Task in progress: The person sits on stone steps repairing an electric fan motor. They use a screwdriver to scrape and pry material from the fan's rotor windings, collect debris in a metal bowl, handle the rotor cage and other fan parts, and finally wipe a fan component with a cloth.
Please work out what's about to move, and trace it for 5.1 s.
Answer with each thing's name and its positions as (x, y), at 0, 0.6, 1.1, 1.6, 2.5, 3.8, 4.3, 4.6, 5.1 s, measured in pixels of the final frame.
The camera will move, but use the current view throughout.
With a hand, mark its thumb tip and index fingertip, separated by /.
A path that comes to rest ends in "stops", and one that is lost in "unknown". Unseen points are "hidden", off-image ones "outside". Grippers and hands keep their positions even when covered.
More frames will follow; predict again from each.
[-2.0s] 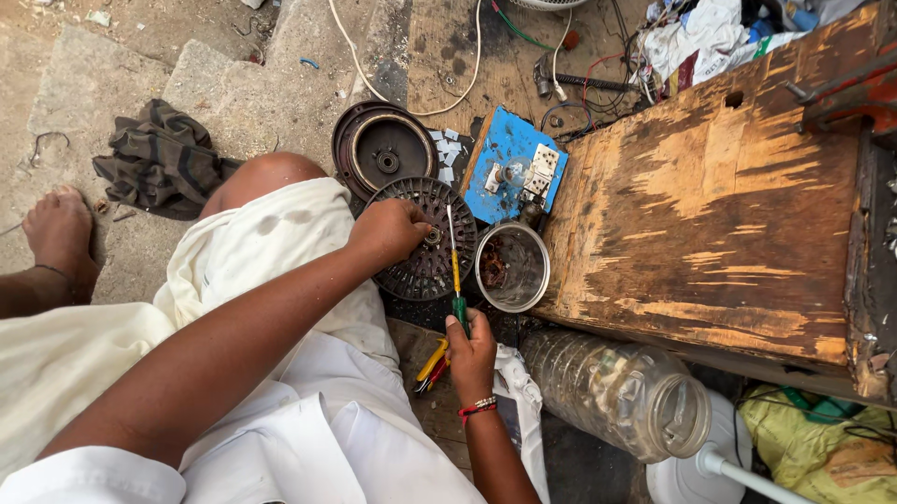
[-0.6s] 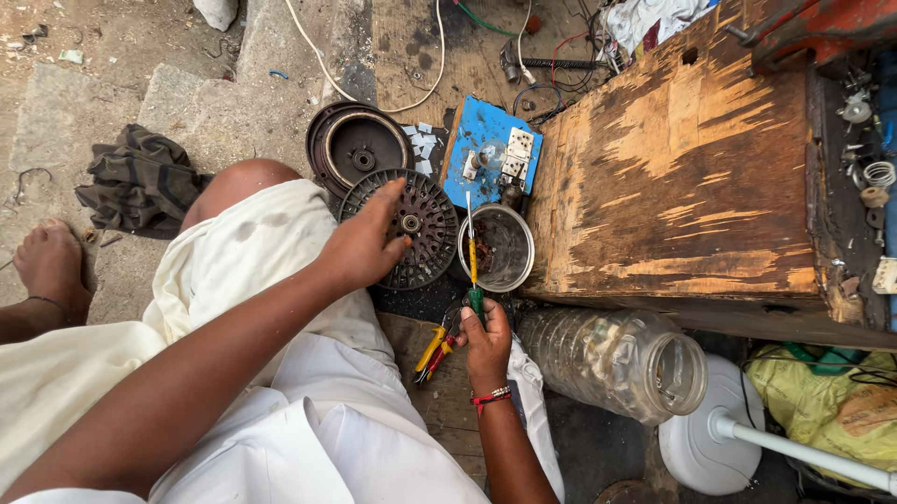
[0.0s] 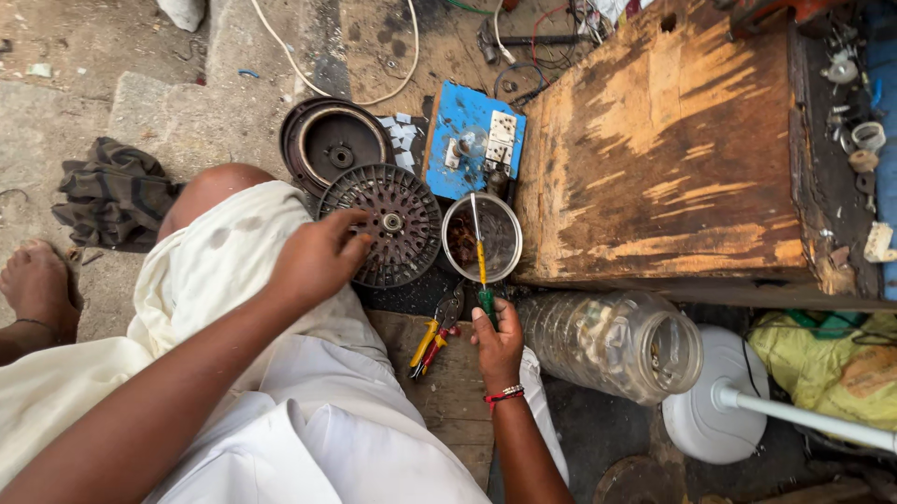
green-handled screwdriver with yellow shaft: (482, 265) (472, 392) hidden hidden hidden (469, 382) stops
dark striped cloth rag: (115, 196) (115, 196) (115, 196) (115, 196) (7, 57) outside (612, 245) (450, 282) (403, 265)
left hand: (362, 241)/(361, 218) (342, 232)/(347, 217) (49, 100)/(39, 78) (161, 216)/(163, 168) outside (365, 103)/(349, 65) (467, 355)/(464, 312) (391, 248)/(382, 210) (383, 266)/(391, 206)
right hand: (478, 309)/(481, 300) (463, 426)/(471, 421) (466, 315)/(463, 313) (481, 265)/(480, 257) (223, 186)/(232, 132) outside (696, 204)/(682, 185) (495, 228)/(495, 219) (398, 276)/(404, 255)

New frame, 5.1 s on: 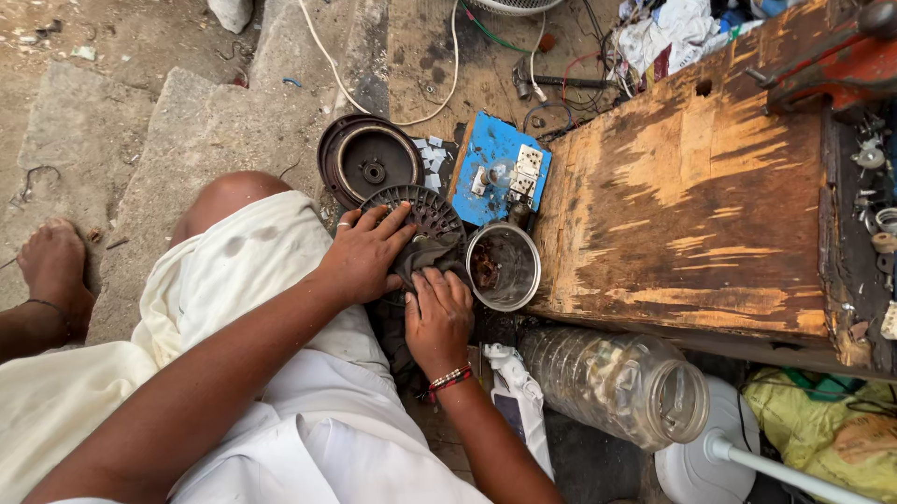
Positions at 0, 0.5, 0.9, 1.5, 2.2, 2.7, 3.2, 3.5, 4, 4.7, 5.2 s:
dark striped cloth rag: (418, 287) (405, 303) (409, 319) (413, 319) (416, 308) (410, 328) (421, 322) (413, 340) (404, 351) stops
left hand: (395, 285)/(411, 226) (390, 291)/(409, 229) (392, 291)/(405, 227) (399, 285)/(404, 233) (380, 256)/(401, 233) (393, 283)/(384, 224) (396, 283)/(381, 228) (393, 284)/(380, 231) (388, 283)/(381, 231) (376, 285)/(389, 218) (372, 267)/(386, 193)
right hand: (410, 296)/(418, 276) (418, 287)/(420, 273) (433, 270)/(438, 255) (446, 293)/(450, 280) (444, 264)/(448, 251) (423, 237)/(417, 225) (432, 251)/(434, 243) (425, 243)/(427, 235) (408, 290)/(413, 284) (405, 294)/(401, 274) (374, 261)/(370, 256)

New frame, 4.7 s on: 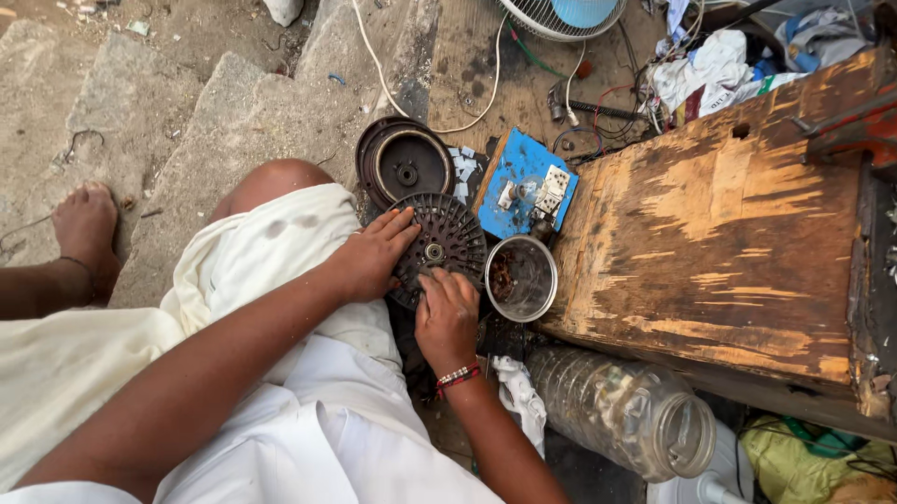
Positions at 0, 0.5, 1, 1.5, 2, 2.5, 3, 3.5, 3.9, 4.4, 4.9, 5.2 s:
dark striped cloth rag: (413, 343) (412, 347) (459, 299) (442, 311) (456, 307) (437, 327) (434, 326) (461, 323) (476, 290) (413, 281) (414, 304) (405, 305)
round slotted motor core with shaft: (432, 251) (432, 251) (432, 251) (432, 251) (432, 251) (432, 251) (432, 251) (431, 248) (386, 216) (388, 214) (384, 229) (381, 231)
left hand: (397, 284)/(419, 220) (397, 265)/(420, 196) (398, 293)/(415, 256) (391, 306)/(417, 279) (394, 303)/(420, 273) (394, 303)/(418, 275) (394, 304)/(419, 273) (442, 261)/(437, 241) (387, 187)/(396, 195) (393, 200)/(410, 195) (384, 213)/(401, 202) (382, 212)/(401, 206)
right hand: (425, 295)/(425, 275) (401, 260)/(397, 254) (504, 229)/(517, 207) (441, 220)/(435, 214) (472, 234)/(463, 234) (451, 284)/(448, 258) (447, 293)/(456, 267) (507, 303)/(521, 282) (519, 272)/(534, 246) (427, 252)/(444, 232) (432, 253)/(432, 228) (409, 267)/(405, 248)

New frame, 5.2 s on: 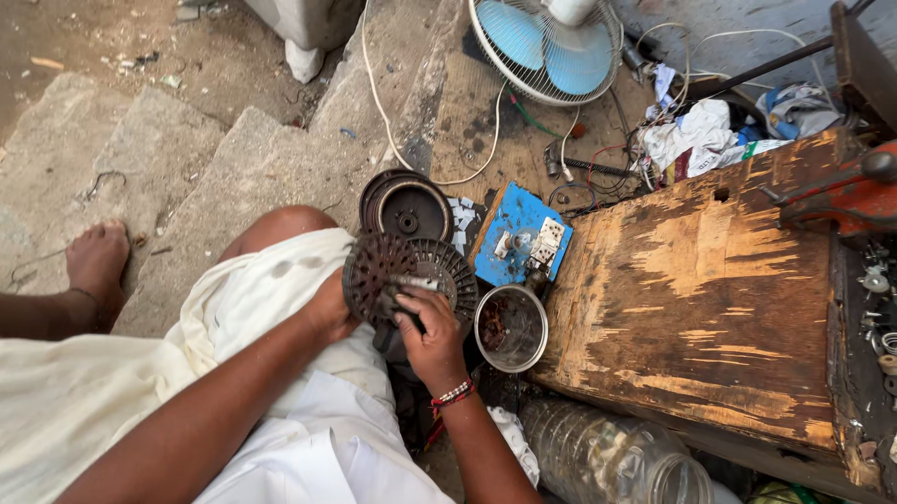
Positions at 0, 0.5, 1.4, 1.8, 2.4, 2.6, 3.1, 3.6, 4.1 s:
dark striped cloth rag: (401, 350) (423, 356) (360, 326) (388, 338) (443, 336) (436, 337) (393, 357) (404, 352) (395, 331)
round slotted motor core with shaft: (381, 277) (389, 305) (380, 278) (385, 276) (375, 270) (376, 272) (383, 276) (382, 271) (391, 232)
left hand: (383, 258)/(402, 253) (404, 283)/(417, 287) (380, 261)/(400, 263) (385, 263)/(401, 257) (372, 248)/(400, 245) (375, 247)/(405, 243) (386, 258)/(404, 254) (378, 251)/(396, 246) (378, 206)/(400, 193)
right hand: (406, 313)/(404, 294) (409, 310)/(401, 295) (375, 347)/(373, 330) (386, 317)/(388, 304) (494, 316)/(501, 303) (473, 316)/(481, 300) (404, 331)/(395, 302) (428, 318)/(421, 302) (420, 302)/(421, 290)

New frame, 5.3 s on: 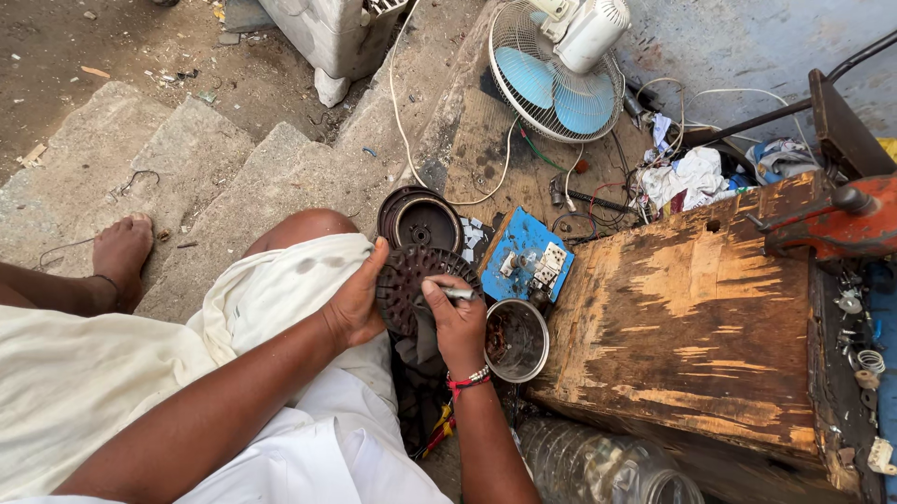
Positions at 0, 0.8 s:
round slotted motor core with shaft: (413, 290) (390, 305)
left hand: (382, 238)/(428, 255) (383, 256)/(417, 276)
right hand: (428, 286)/(427, 283) (422, 285)/(413, 270)

